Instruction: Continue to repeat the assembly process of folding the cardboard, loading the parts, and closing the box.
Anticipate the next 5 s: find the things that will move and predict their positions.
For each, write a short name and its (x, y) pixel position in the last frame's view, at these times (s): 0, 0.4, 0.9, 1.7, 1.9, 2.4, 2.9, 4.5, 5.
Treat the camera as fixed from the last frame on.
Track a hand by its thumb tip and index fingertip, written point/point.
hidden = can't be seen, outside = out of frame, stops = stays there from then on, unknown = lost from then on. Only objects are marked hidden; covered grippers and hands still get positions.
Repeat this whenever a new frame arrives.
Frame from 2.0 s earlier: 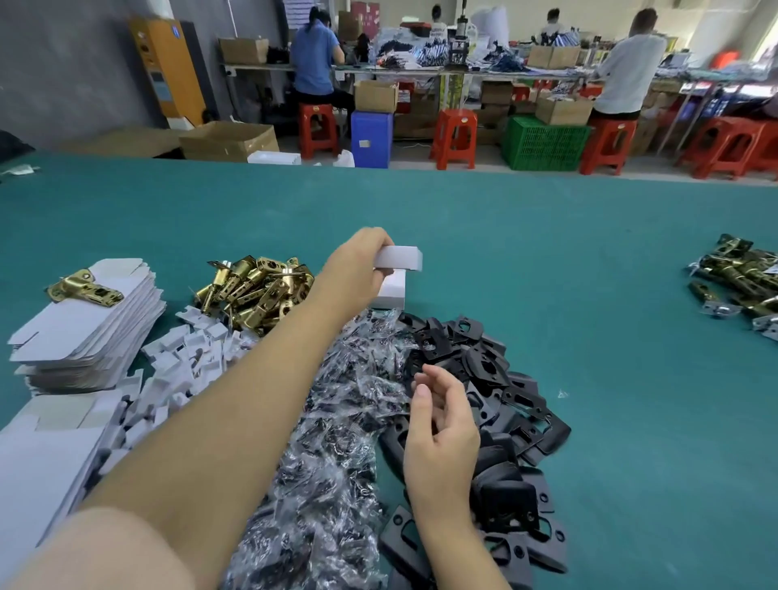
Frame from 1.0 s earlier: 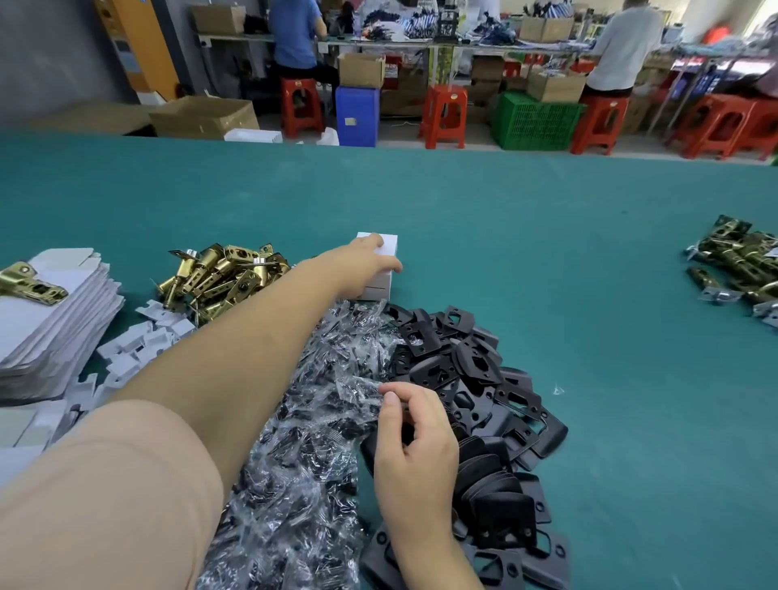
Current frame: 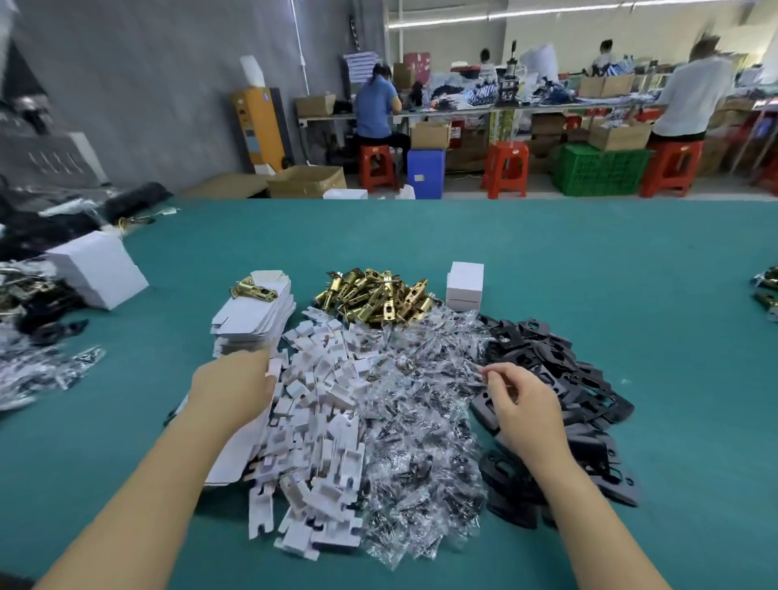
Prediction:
white folding cardboard box: (237, 444) (245, 440) (231, 407) (346, 304) (426, 335) (453, 350) (465, 369) (461, 380) (447, 390)
left hand: (269, 366)/(262, 368) (271, 397)/(256, 384) (265, 395)/(265, 392) (331, 301)/(334, 268) (402, 325)/(393, 298) (427, 304)/(448, 313) (471, 361)/(445, 297) (454, 344)/(436, 313) (441, 345)/(426, 315)
right hand: (491, 375)/(480, 373) (508, 387)/(494, 389) (515, 391)/(500, 395) (501, 369)/(486, 374) (488, 333)/(439, 338) (447, 348)/(483, 306) (492, 339)/(452, 339) unknown

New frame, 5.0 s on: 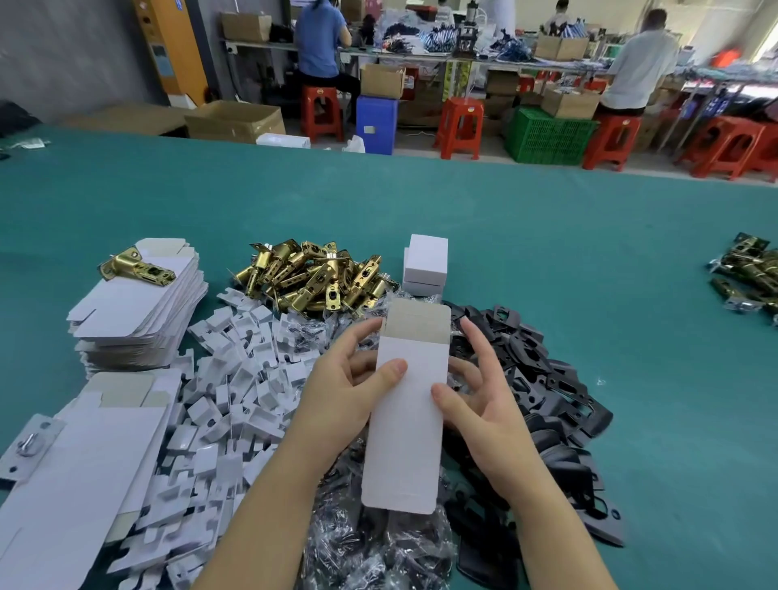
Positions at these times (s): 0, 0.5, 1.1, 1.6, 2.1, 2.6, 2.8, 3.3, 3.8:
white folding cardboard box: (407, 408) (401, 419) (414, 441) (415, 452) (419, 458) (416, 436) (418, 443) (420, 447) (427, 451)
left hand: (404, 362)/(384, 317) (400, 359)/(388, 324) (400, 369)/(403, 366) (401, 370)/(389, 331) (406, 355)/(396, 369) (394, 354)/(398, 341) (395, 360)/(410, 343) (383, 351)/(404, 338) (410, 374)/(425, 340)
right hand: (433, 379)/(457, 320) (438, 387)/(428, 357) (451, 372)/(431, 357) (446, 369)/(461, 359) (443, 376)/(428, 364) (421, 389)/(421, 351) (422, 395)/(408, 354) (420, 401)/(402, 362) (424, 397)/(408, 362)

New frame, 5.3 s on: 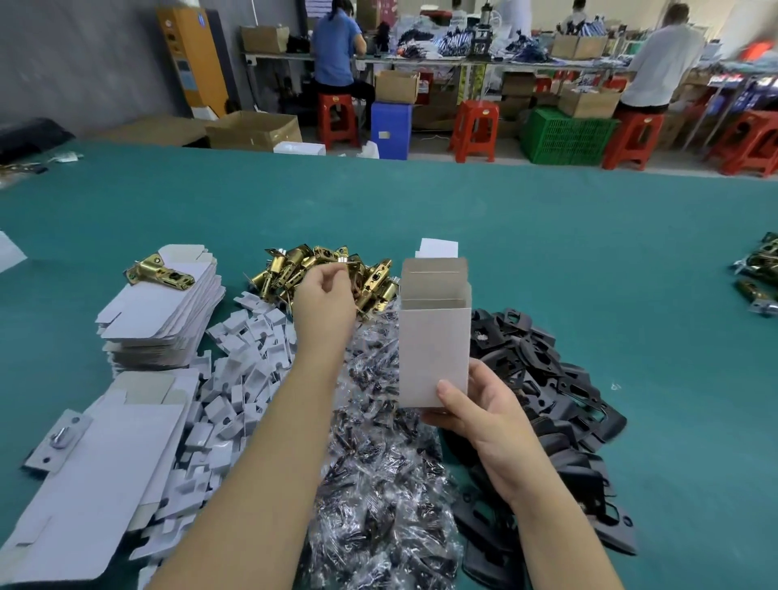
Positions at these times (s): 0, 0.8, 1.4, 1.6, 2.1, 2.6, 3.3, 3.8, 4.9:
brass door latch: hidden (323, 242) (408, 284) (419, 288) (413, 293) hidden hidden hidden hidden
left hand: (339, 276)/(349, 266) (342, 250)/(329, 245) (408, 279)/(419, 237) (432, 301)/(443, 259) (426, 294)/(440, 283) (409, 299)/(416, 300) (298, 416)/(284, 418) (307, 332)/(312, 343) (445, 295)/(450, 301)

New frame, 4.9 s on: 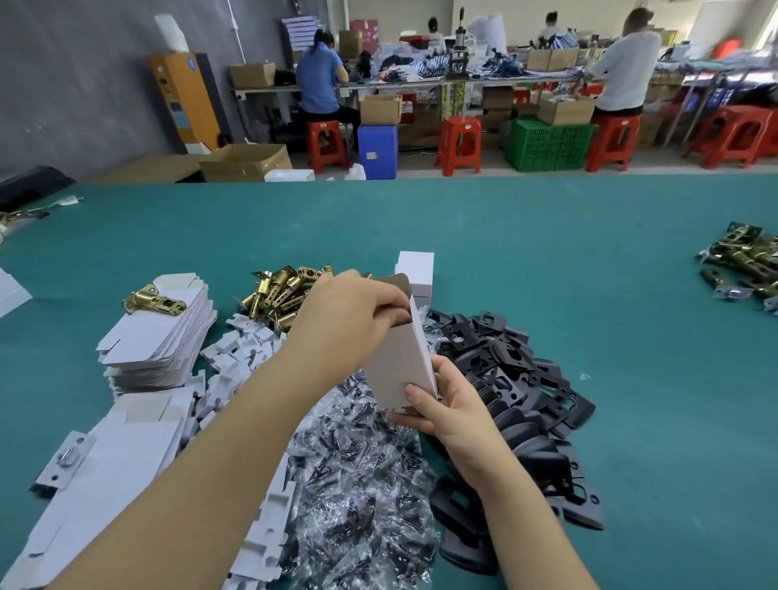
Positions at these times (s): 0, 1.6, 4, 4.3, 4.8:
left hand: (405, 300)/(411, 306) (528, 428)/(537, 420) unknown

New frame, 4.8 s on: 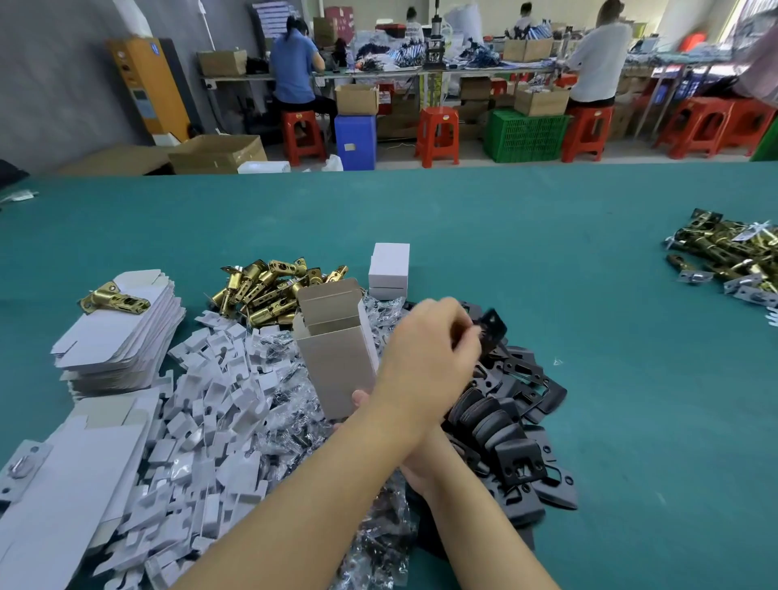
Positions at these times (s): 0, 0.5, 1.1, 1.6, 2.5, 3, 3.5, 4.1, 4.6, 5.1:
white folding cardboard box: hidden (330, 310) (351, 360) (348, 355) (355, 363) (375, 337) (392, 331) (389, 332) stops
black strike plate: (489, 328) (408, 293) (321, 290) (327, 298) hidden hidden hidden hidden hidden hidden
left hand: (470, 328)/(467, 339) (427, 308)/(410, 272) (329, 291)/(336, 265) (316, 301)/(332, 290) (367, 320)/(351, 344) (325, 292)/(324, 311) (346, 419)/(338, 397) (330, 400)/(316, 398) (321, 399)/(318, 401) (334, 412)/(333, 395)

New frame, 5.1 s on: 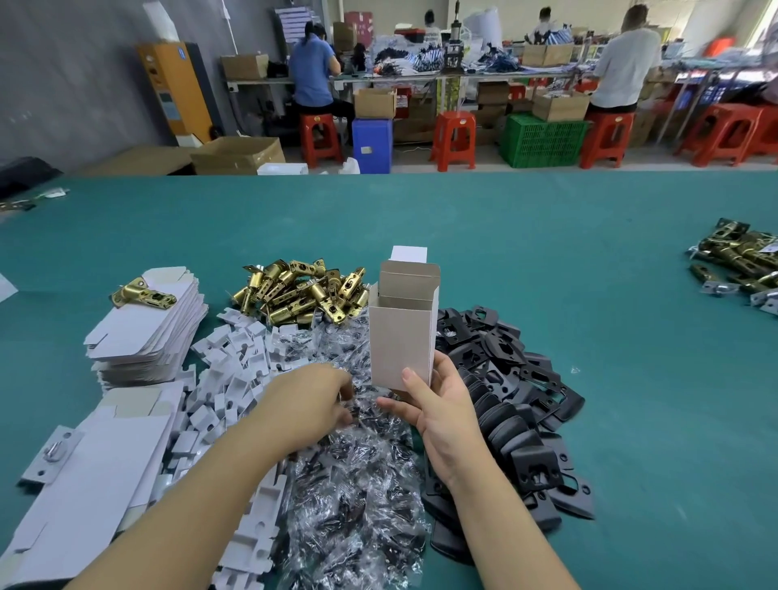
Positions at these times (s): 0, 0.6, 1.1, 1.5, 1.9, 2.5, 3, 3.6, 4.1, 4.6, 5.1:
white folding cardboard box: (402, 337) (398, 338) (387, 345) (397, 337) (387, 340) (381, 372) (381, 375) (379, 380) (380, 385) (383, 388) (382, 392)
small clear bag of screws: (349, 405) (322, 320) (399, 308) (396, 301) (390, 306) (388, 348) hidden hidden hidden hidden hidden
left hand: (351, 411)/(350, 395) (324, 324)/(334, 316) (396, 286)/(399, 295) (378, 283)/(384, 258) (356, 326)/(354, 285) (359, 359)/(358, 325) (355, 334)/(374, 334) (358, 340)/(380, 328) (375, 359)/(379, 353) (378, 366)/(387, 336) (390, 359)/(405, 339)
right hand: (401, 372)/(409, 351) (398, 372)/(409, 349) (386, 379)/(392, 354) (394, 370)/(396, 347) (396, 366)/(402, 335) (405, 368)/(407, 338) (407, 367)/(403, 343) (402, 367)/(399, 339) (409, 373)/(404, 349) (407, 360)/(407, 338) (415, 359)/(407, 341)

